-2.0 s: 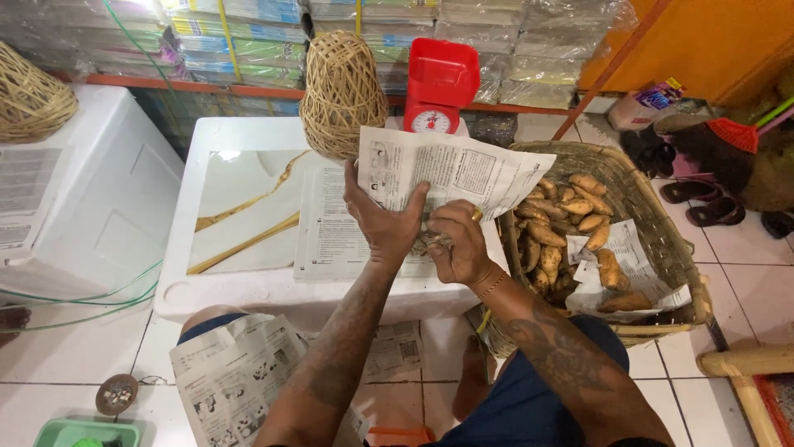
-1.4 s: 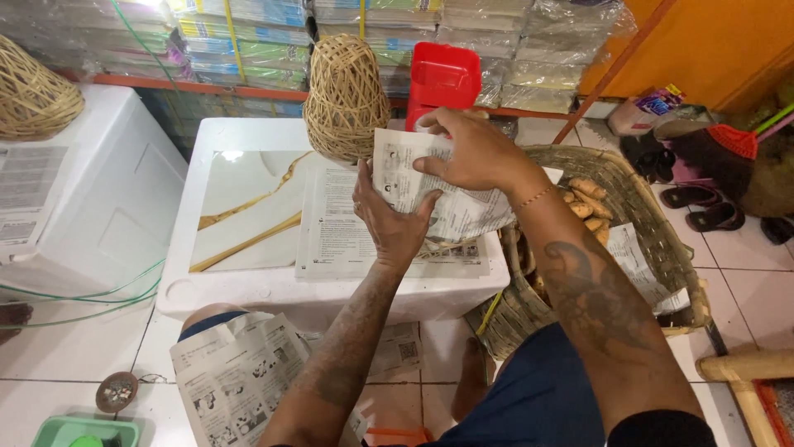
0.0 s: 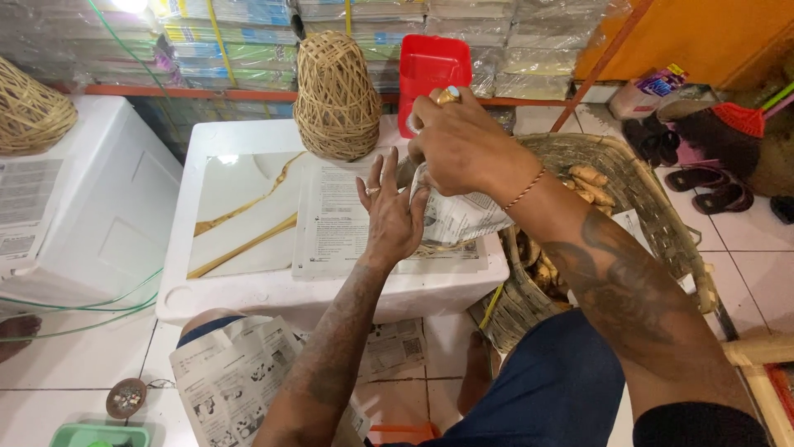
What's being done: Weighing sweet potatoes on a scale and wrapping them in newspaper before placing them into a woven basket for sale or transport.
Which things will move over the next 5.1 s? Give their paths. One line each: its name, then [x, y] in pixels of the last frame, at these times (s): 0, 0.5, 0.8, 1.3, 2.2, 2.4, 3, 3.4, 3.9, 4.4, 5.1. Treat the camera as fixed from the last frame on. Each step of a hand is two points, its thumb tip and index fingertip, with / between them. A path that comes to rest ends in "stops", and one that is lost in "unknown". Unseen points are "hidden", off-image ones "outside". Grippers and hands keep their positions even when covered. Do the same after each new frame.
newspaper wrapping sheet with text columns: [457, 214] [460, 203] [459, 200] [457, 208] [454, 197] [446, 194] [453, 193] [450, 215] [448, 215] [449, 210] [449, 205]
left hand: [426, 191]/[424, 175] [434, 193]/[420, 172] [419, 191]/[422, 182] [427, 193]/[423, 191] [410, 189]/[416, 184] [404, 190]/[410, 199] [453, 152]/[435, 109] [520, 175]/[532, 158] [514, 175]/[528, 167] [510, 153]/[504, 157] [518, 191]/[487, 194]
right hand: [428, 179]/[428, 167] [414, 170]/[430, 170] [409, 167]/[411, 136] [424, 165]/[427, 165] [484, 232]/[502, 223] [487, 205]/[507, 182] [495, 204]/[514, 189] [500, 208]/[504, 190] [495, 205]/[504, 184] [496, 209]/[488, 201] [501, 213]/[498, 200]

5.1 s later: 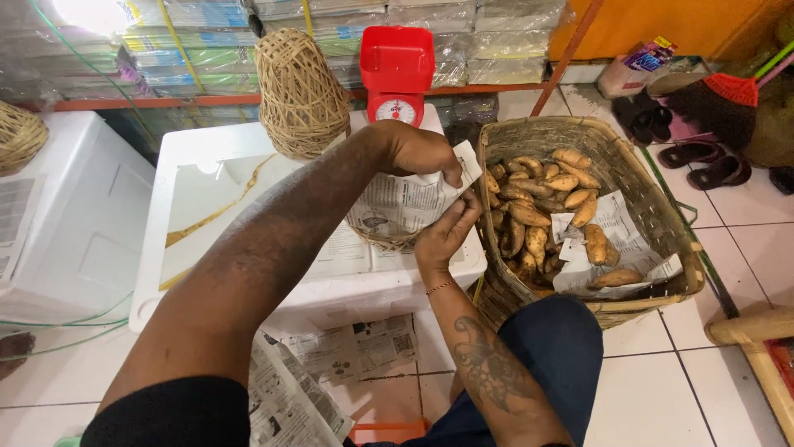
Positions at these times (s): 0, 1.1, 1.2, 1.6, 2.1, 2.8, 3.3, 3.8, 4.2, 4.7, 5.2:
newspaper wrapping sheet with text columns: [407, 199] [402, 203] [403, 203] [401, 203] [395, 202] [399, 200] [404, 202] [401, 204] [409, 179] [398, 182] [388, 182]
left hand: [470, 180]/[444, 185] [448, 181]/[485, 146] [454, 178]/[497, 143] [446, 186]/[452, 173] [446, 194]/[464, 146] [463, 174]/[471, 170] [466, 169]/[461, 161] [470, 168]/[468, 162] [387, 136]/[358, 86] [365, 200]/[357, 204] [343, 190]/[338, 180]
right hand: [462, 203]/[460, 190] [459, 207]/[449, 190] [460, 204]/[447, 184] [464, 206]/[438, 190] [451, 211]/[439, 192] [440, 211]/[447, 184] [445, 205]/[444, 179] [441, 201]/[432, 190] [443, 200]/[435, 211] [438, 188]/[431, 199] [433, 175]/[434, 167]

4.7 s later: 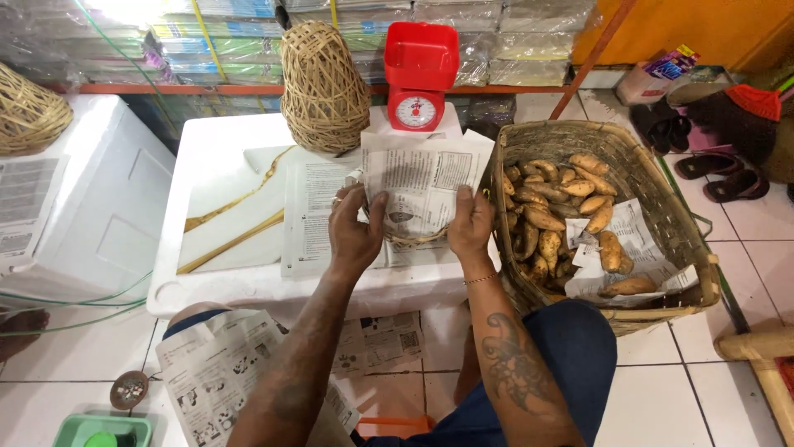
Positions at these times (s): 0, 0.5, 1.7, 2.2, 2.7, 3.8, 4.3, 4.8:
newspaper wrapping sheet with text columns: [419, 180] [411, 180] [412, 190] [414, 190] [418, 192] [416, 203] stops
left hand: [387, 197]/[377, 200] [366, 185]/[361, 175] [383, 204]/[377, 186] [378, 193]/[376, 176] [383, 185]/[377, 167] [407, 215]/[386, 174] [384, 201]/[379, 180] [386, 200]/[381, 187]
right hand: [460, 188]/[451, 199] [456, 175]/[457, 167] [441, 183]/[450, 177] [443, 188]/[450, 186] [449, 191]/[454, 188] [453, 200]/[443, 181] [439, 199]/[441, 180] [436, 201]/[439, 184]

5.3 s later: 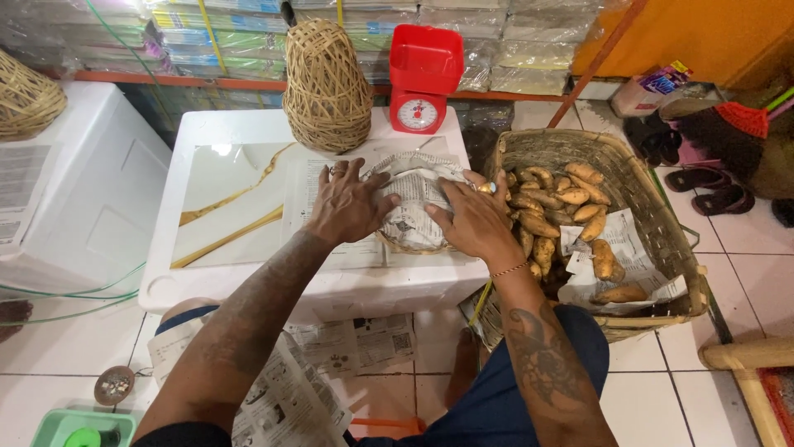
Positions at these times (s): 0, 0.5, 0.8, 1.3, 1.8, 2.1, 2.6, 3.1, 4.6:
newspaper wrapping sheet with pictures: [417, 161] [417, 161] [417, 161] [412, 158] [405, 148] [402, 135] [400, 132] [411, 140] [439, 124]
left hand: [396, 196]/[387, 178] [392, 194]/[385, 179] [398, 210]/[381, 182] [374, 174]/[374, 182] [370, 122]/[362, 130] [379, 95]/[377, 95] [384, 76]/[370, 80] [410, 110]/[401, 98] [391, 121]/[395, 80]
right hand: [432, 208]/[438, 184] [441, 197]/[447, 180] [440, 197]/[448, 175] [452, 181]/[478, 177] [447, 193]/[464, 160] [449, 195]/[468, 161] [449, 193]/[461, 164] [448, 192]/[457, 166] [456, 193]/[468, 165]

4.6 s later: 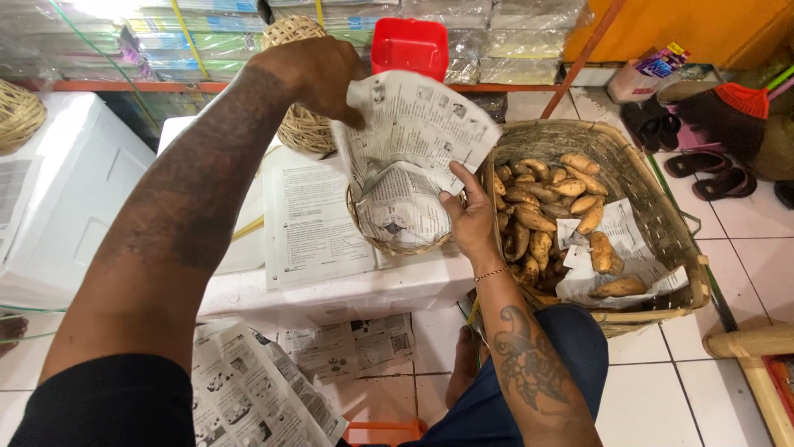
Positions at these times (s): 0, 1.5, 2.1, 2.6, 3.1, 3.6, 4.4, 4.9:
small woven basket: [402, 240] [397, 227] [413, 222] [404, 221] [405, 225] [391, 227] [399, 228] [405, 227]
newspaper wrapping sheet with text columns: [404, 206] [401, 189] [417, 164] [399, 149] hidden hidden hidden hidden
newspaper wrapping sheet with pictures: [416, 124] [361, 115] [400, 193] [397, 180] [403, 180] [394, 173] [368, 169] [390, 187]
left hand: [365, 123]/[368, 79] [341, 188]/[350, 186] [365, 227]/[358, 219] [332, 170]/[345, 163] [345, 192]/[338, 173] [339, 191]/[331, 168] [357, 192]/[327, 158] [358, 191]/[331, 162]
right hand: [441, 193]/[452, 164] [414, 223]/[438, 172] [479, 185]/[461, 171] [459, 184]/[449, 170] [469, 184]/[463, 168] [379, 225]/[387, 207] [365, 162]/[343, 116] [374, 159]/[338, 140]

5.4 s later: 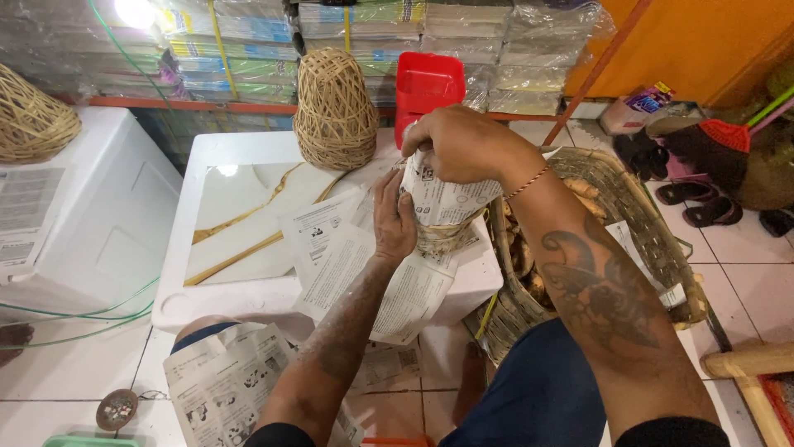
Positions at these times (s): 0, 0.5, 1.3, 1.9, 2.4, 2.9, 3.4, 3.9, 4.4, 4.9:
newspaper wrapping sheet with pictures: [440, 196] [443, 201] [447, 193] [446, 178] [455, 179] [451, 174] [450, 176] [448, 179] stops
left hand: [404, 195]/[403, 171] [408, 192]/[408, 180] [405, 191]/[410, 208] [396, 187]/[406, 204] [388, 186]/[399, 189] stops
right hand: [427, 162]/[405, 162] [412, 162]/[398, 159] [404, 152]/[412, 158] [541, 171]/[549, 155] [506, 166]/[506, 149] [505, 165]/[501, 152] [525, 171]/[520, 153] [522, 152]/[518, 136] [515, 176]/[491, 153] [519, 168]/[511, 152]

